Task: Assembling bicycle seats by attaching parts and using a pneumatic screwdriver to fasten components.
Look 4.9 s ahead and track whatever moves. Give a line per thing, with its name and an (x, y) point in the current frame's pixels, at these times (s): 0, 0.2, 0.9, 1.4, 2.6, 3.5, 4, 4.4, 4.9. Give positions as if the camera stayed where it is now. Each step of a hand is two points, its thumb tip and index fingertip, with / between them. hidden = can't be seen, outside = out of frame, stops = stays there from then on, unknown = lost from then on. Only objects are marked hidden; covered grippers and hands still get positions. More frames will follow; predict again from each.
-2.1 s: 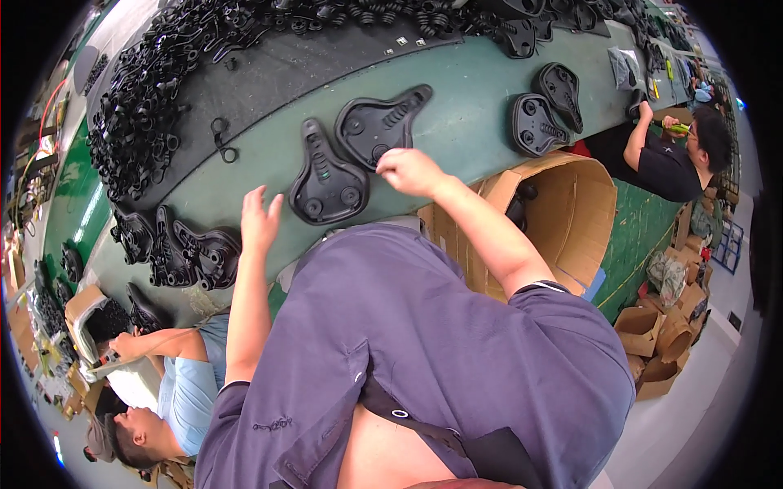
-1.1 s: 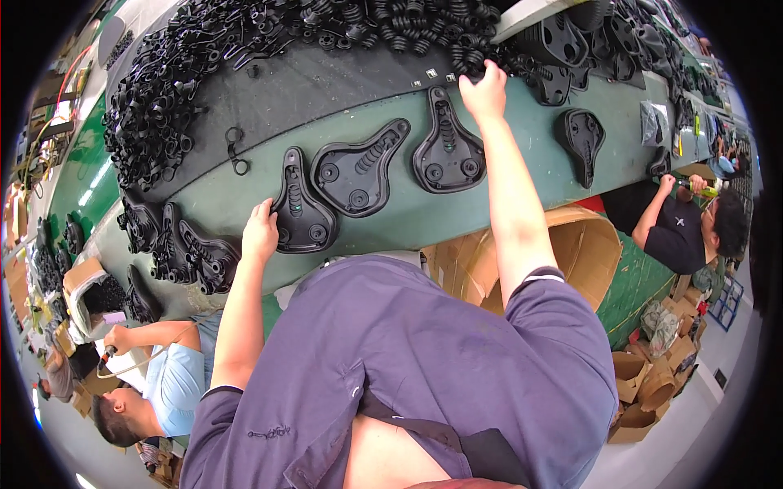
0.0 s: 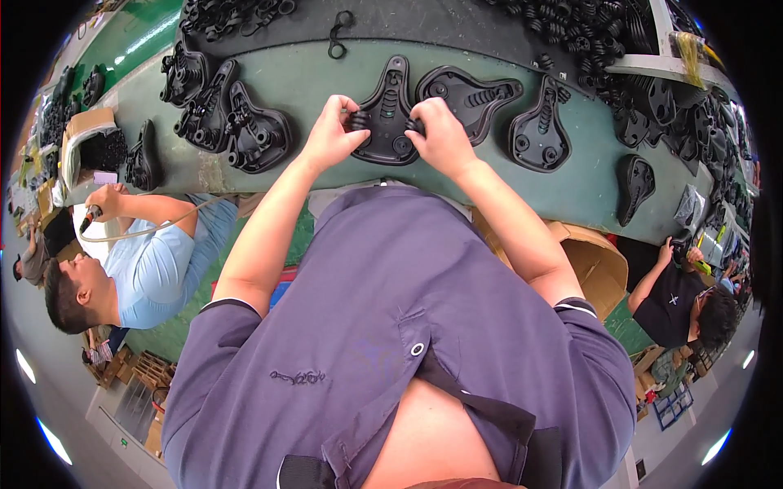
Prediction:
black coil spring: (358, 120) (362, 139) (365, 142) (360, 142) (360, 142) (365, 145) (364, 140) stops
black coil spring: (416, 126) (397, 148) (404, 148) (404, 148) (404, 148) (404, 148) hidden hidden hidden
black double-ring bracket: (339, 34) (339, 34) (339, 34) (337, 39) (354, 70) (381, 156) hidden hidden hidden
black seat rail with clamp: hidden hidden hidden hidden (476, 86) (422, 88) (385, 103) stops
left hand: (364, 131)/(358, 110) (362, 149)/(361, 129) (371, 152)/(365, 142) (347, 59)/(321, 47) (332, 79)/(334, 68) (364, 163)/(371, 138) (366, 159)/(369, 123) (375, 123)/(354, 96) (359, 101)/(353, 107)
right hand: (408, 136)/(413, 115) (391, 161)/(391, 156) (452, 140)/(449, 122) (447, 139)/(453, 111) (454, 50)/(469, 54) (425, 70)/(418, 84) (369, 117)/(404, 88) (373, 124)/(404, 90) (378, 109)/(396, 85)

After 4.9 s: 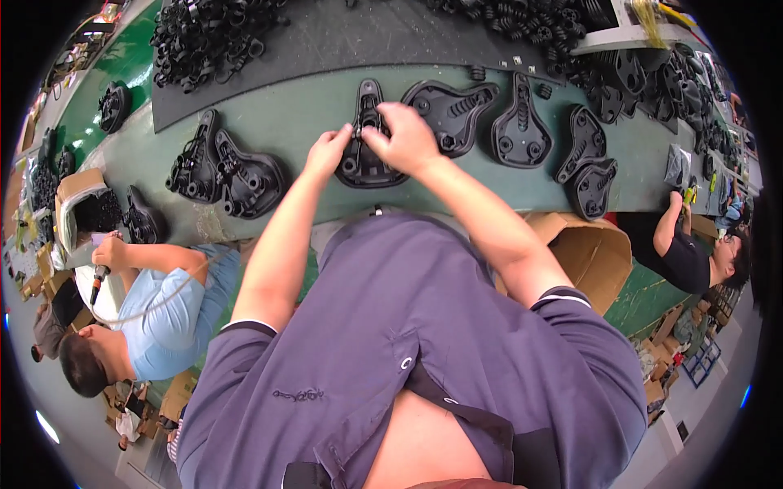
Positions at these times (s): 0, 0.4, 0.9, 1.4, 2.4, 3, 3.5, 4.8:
black bicycle seat shell: (369, 144) (311, 162) (241, 137) (237, 127) stops
black bicycle seat shell: (449, 112) (444, 113) (402, 131) (410, 122) (393, 121) stops
black coil spring: (477, 73) (477, 73) (480, 72) (374, 110) (374, 146) stops
black double-ring bracket: hidden hidden hidden hidden hidden (277, 35) (328, 62) (391, 154)
black seat rail with clamp: (368, 128) (302, 158) (230, 135) (235, 127) stops
black seat rail with clamp: hidden hidden hidden hidden hidden outside (452, 68) (419, 88)
left hand: (345, 128)/(340, 134) (291, 180)/(295, 185) (222, 182)/(236, 183) (377, 110)/(371, 101) (274, 61)/(250, 52) (284, 49)/(264, 29) (333, 75)/(331, 66) (377, 165)/(376, 139)
right hand: (366, 135)/(379, 108) (414, 130)/(432, 109) (469, 74)/(490, 61) (374, 143)/(379, 131) (417, 83)/(419, 76) outside (481, 81)/(482, 77) (405, 71)/(412, 89)

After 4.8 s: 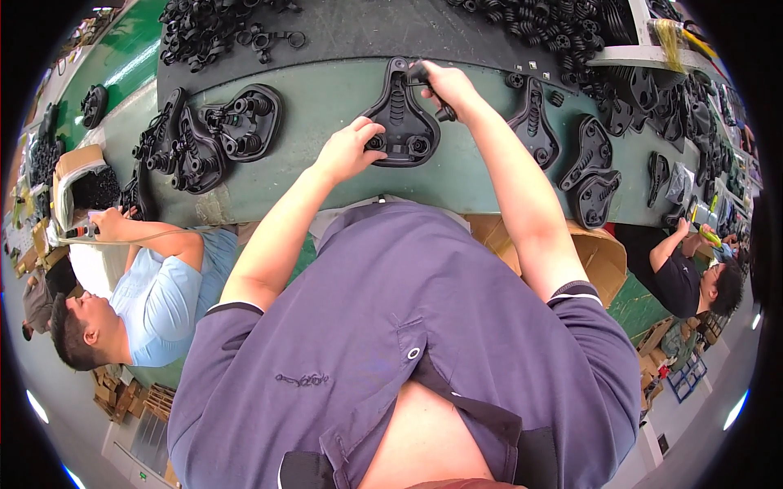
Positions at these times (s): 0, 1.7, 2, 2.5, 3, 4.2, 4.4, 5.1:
black bicycle seat shell: (399, 121) (310, 135) (284, 124) (273, 121) (267, 124) stops
black bicycle seat shell: (535, 130) (535, 130) (532, 131) (489, 121) (442, 131) (442, 131) (442, 131) (408, 128)
black bicycle seat shell: (589, 148) (589, 148) (589, 148) (589, 148) (591, 138) (491, 133) stops
black coil spring: (514, 81) (514, 81) (514, 81) (514, 81) (514, 81) (514, 81) (514, 81) (477, 71)
black seat rail with clamp: (426, 83) (299, 127) (275, 116) (263, 116) stops
left hand: (380, 159)/(380, 134) (293, 149)/(290, 140) (258, 135)/(249, 130) (243, 139)/(241, 137) (367, 171)/(367, 167) (380, 151)/(365, 123) (388, 140)/(372, 113) (383, 139)/(375, 124)
right hand: (413, 65)/(419, 84) (474, 117)/(483, 106) (552, 138)/(570, 136) (512, 137)/(515, 132) (565, 142)/(588, 138) (514, 138)/(510, 132) (552, 109)/(564, 101) (488, 78)/(486, 64)

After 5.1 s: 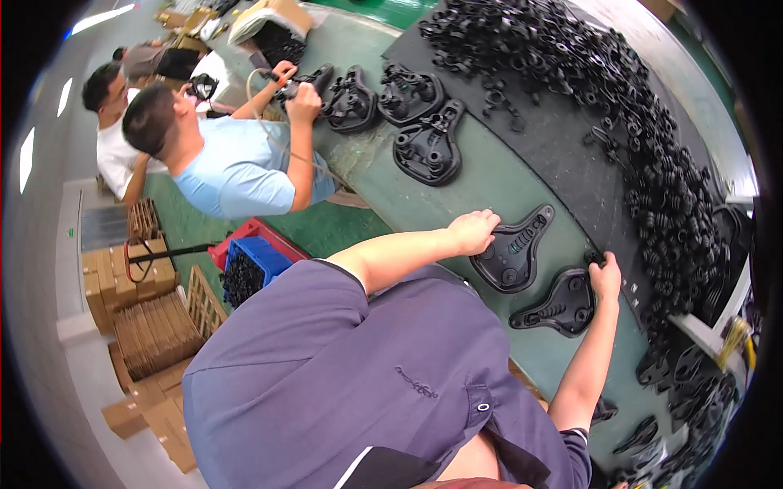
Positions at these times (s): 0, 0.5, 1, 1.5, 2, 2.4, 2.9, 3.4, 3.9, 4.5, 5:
black bicycle seat shell: (562, 304) (562, 304) (562, 304) (562, 304) (562, 304) (562, 304) (562, 304) (564, 304) (557, 350) (540, 321) (540, 321)
black coil spring: (593, 257) (582, 246) (508, 271) (502, 275) (505, 277) stops
black seat rail with clamp: (604, 141) (604, 141) (604, 141) (604, 141) (604, 141) (604, 141) (604, 141) (604, 141) (604, 141) (604, 141) (609, 156)
left hand: (489, 240)/(494, 223) (506, 256)/(512, 243) (492, 249)/(491, 237) (485, 261)/(487, 257) (486, 255)/(493, 252) (487, 260)/(489, 256) (490, 261)/(490, 257) (478, 260)/(485, 251) (482, 207)/(485, 190) (497, 112)/(479, 102) (497, 115)/(490, 113)
right hand: (595, 267)/(603, 255) (584, 251)/(595, 241) (505, 269)/(519, 256) (502, 280)/(508, 263) (506, 285)/(514, 267) (504, 282)/(517, 270) (507, 283)/(518, 271) (548, 296)/(554, 275) (589, 347)/(582, 361) (599, 229)/(612, 226) (605, 149)/(611, 150)

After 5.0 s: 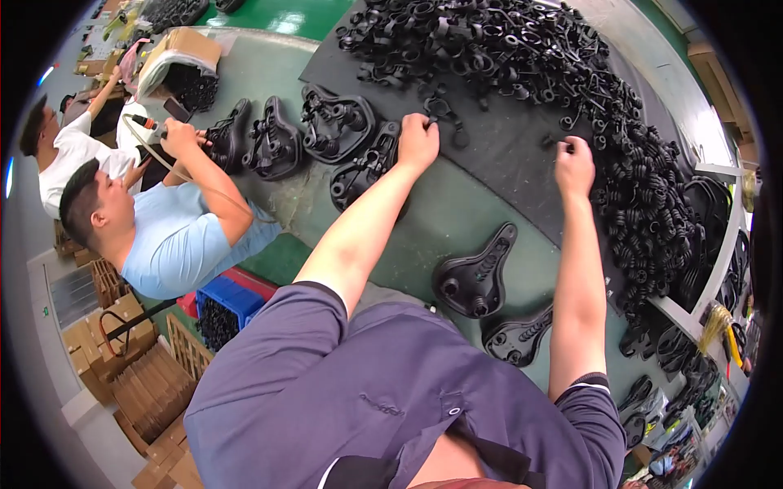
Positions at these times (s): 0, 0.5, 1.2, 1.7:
black double-ring bracket: (432, 120) (436, 201) (456, 275) (457, 294)
black seat rail with clamp: (564, 145) (543, 268) (537, 262) (510, 263)
left hand: (432, 125)/(424, 123) (411, 199)/(411, 190) (446, 285)/(465, 267) (440, 287)/(456, 274)
right hand: (560, 142)/(566, 139) (573, 243)/(571, 242) (527, 264)/(560, 257) (495, 249)/(502, 258)

